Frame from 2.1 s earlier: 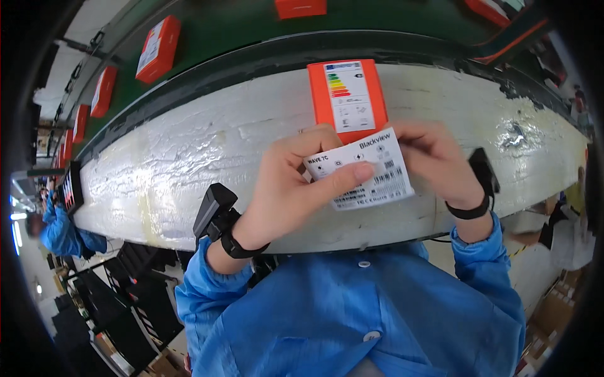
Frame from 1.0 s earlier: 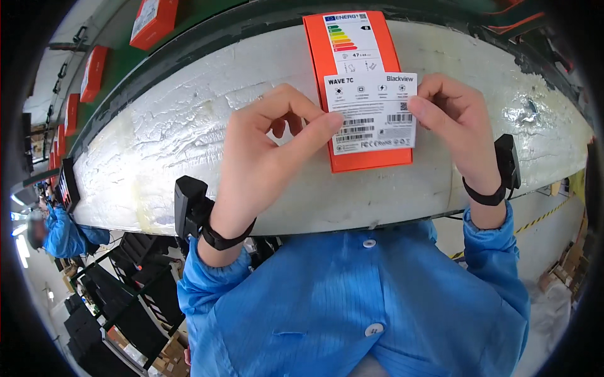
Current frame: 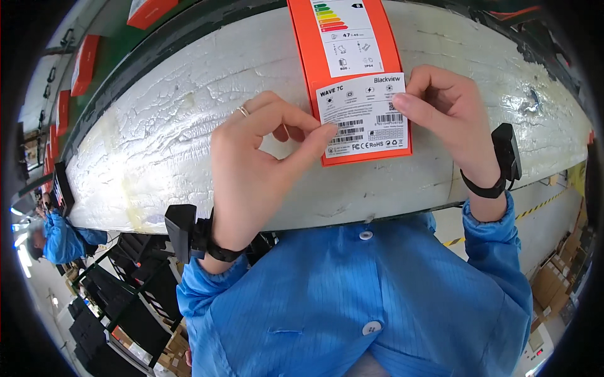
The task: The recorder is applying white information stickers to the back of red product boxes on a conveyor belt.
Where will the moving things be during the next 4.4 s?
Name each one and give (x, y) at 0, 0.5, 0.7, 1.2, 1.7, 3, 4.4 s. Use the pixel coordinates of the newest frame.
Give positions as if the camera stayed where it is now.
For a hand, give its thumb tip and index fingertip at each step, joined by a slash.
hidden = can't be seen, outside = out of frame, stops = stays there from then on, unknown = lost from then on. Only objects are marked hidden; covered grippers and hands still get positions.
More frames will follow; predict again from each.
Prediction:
red product box: (351, 71) (348, 51) (387, 80) outside hidden hidden hidden
white barcode sticker: (363, 115) (379, 85) (436, 96) outside hidden hidden hidden
red product box: outside outside outside outside outside (357, 59) (357, 59)
white barcode sticker: hidden hidden hidden hidden hidden (370, 171) (379, 90)
left hand: (325, 133)/(308, 134) (311, 16)/outside (330, 91)/(288, 75) (242, 91)/(245, 89) (289, 76)/(285, 61) (379, 152)/(371, 126) (325, 102)/(320, 107)
right hand: (397, 101)/(406, 109) (349, 129)/(361, 71) (435, 121)/(450, 62) outside outside (409, 121)/(397, 118) (409, 74)/(414, 86)

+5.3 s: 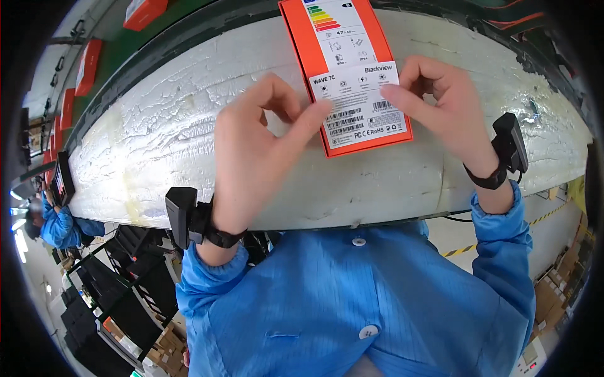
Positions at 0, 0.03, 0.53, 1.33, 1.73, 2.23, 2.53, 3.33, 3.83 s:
white barcode sticker: (359, 106) (357, 106) (356, 110) (353, 127) (359, 125) (356, 125) (359, 118) (360, 109) (380, 104)
left hand: (316, 112)/(296, 111) (313, 100)/(293, 97) (307, 34)/(300, 8) (326, 127)/(309, 79) (335, 126)/(321, 89) (325, 125)/(310, 98) (344, 126)/(319, 80) (355, 141)/(327, 69) (346, 136)/(331, 91)
right hand: (386, 94)/(401, 99) (385, 93)/(401, 98) (384, 94)/(401, 98) (398, 122)/(401, 115) (397, 122)/(404, 112) (392, 127)/(400, 116) (382, 132)/(394, 128) (358, 126)/(379, 129) (402, 113)/(416, 106)

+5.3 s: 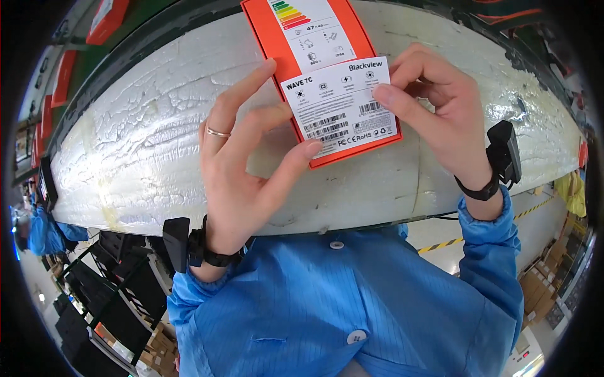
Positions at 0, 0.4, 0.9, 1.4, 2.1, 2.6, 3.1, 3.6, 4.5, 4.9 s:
red product box: (321, 75) (321, 74) (328, 71) (326, 78) outside outside outside outside hidden hidden
white barcode sticker: (340, 107) (337, 107) (343, 110) (346, 110) outside outside outside outside hidden hidden
red product box: hidden hidden hidden hidden hidden (511, 23) (539, 73) (541, 98) stops
red product box with loose sticker: outside outside outside outside outside outside outside outside (208, 107) (141, 129)
left hand: (300, 144)/(289, 114) (301, 143)/(290, 112) (284, 51)/(251, 7) (292, 42)/(281, 30) (286, 46)/(293, 34) (279, 49)/(283, 41) outside outside (196, 143)/(206, 65) (135, 166)/(119, 106)
right hand: (382, 95)/(390, 97) (382, 93)/(391, 95) (377, 99)/(395, 97) (385, 112)/(417, 53) unknown

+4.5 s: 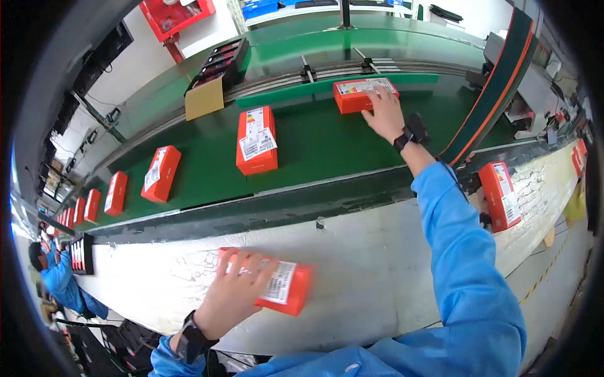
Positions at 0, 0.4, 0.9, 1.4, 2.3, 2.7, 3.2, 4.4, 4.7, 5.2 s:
red product box: (364, 94) (374, 102) (374, 102) (374, 102) (374, 102) (374, 102) hidden hidden hidden hidden
red product box with loose sticker: (267, 281) (215, 281) (180, 268) stops
red product box: (257, 139) (257, 139) (272, 142) (313, 263) (323, 254) stops
white barcode sticker: (258, 144) (258, 144) (281, 139) (321, 285) (327, 293) (282, 317) (319, 284) (341, 294) stops
left hand: (260, 300)/(269, 262) (208, 302)/(201, 263) (193, 297)/(171, 252) (301, 248)/(290, 222) (333, 289)/(338, 267) (303, 298)/(288, 303) (211, 353)/(204, 359) (323, 293)/(321, 291) (324, 294)/(320, 292) (323, 296)/(316, 297)
right hand: (367, 111)/(367, 93) (290, 156)/(292, 138) (287, 153)/(284, 126) (338, 260)/(342, 234) (348, 280)/(343, 281) (325, 299)/(324, 294) (358, 281)/(347, 264) (366, 273)/(372, 275) stops

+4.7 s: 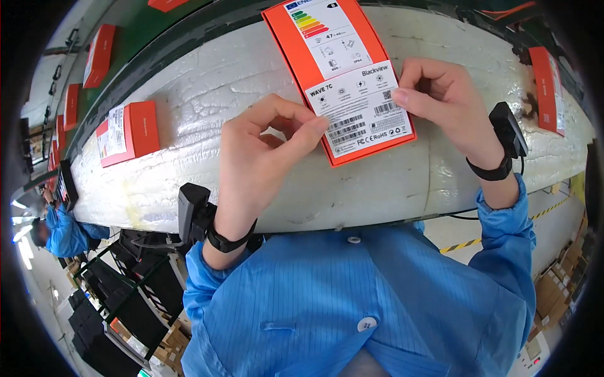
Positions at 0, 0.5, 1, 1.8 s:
red product box: (339, 77) (339, 77) (336, 69) outside
white barcode sticker: (359, 109) (356, 113) (350, 108) outside
left hand: (321, 125)/(313, 123) (318, 129)/(307, 132) (281, 14)/outside (268, 33)/(272, 37)
right hand: (395, 96)/(403, 102) (392, 102)/(401, 104) (399, 68)/(415, 56) outside

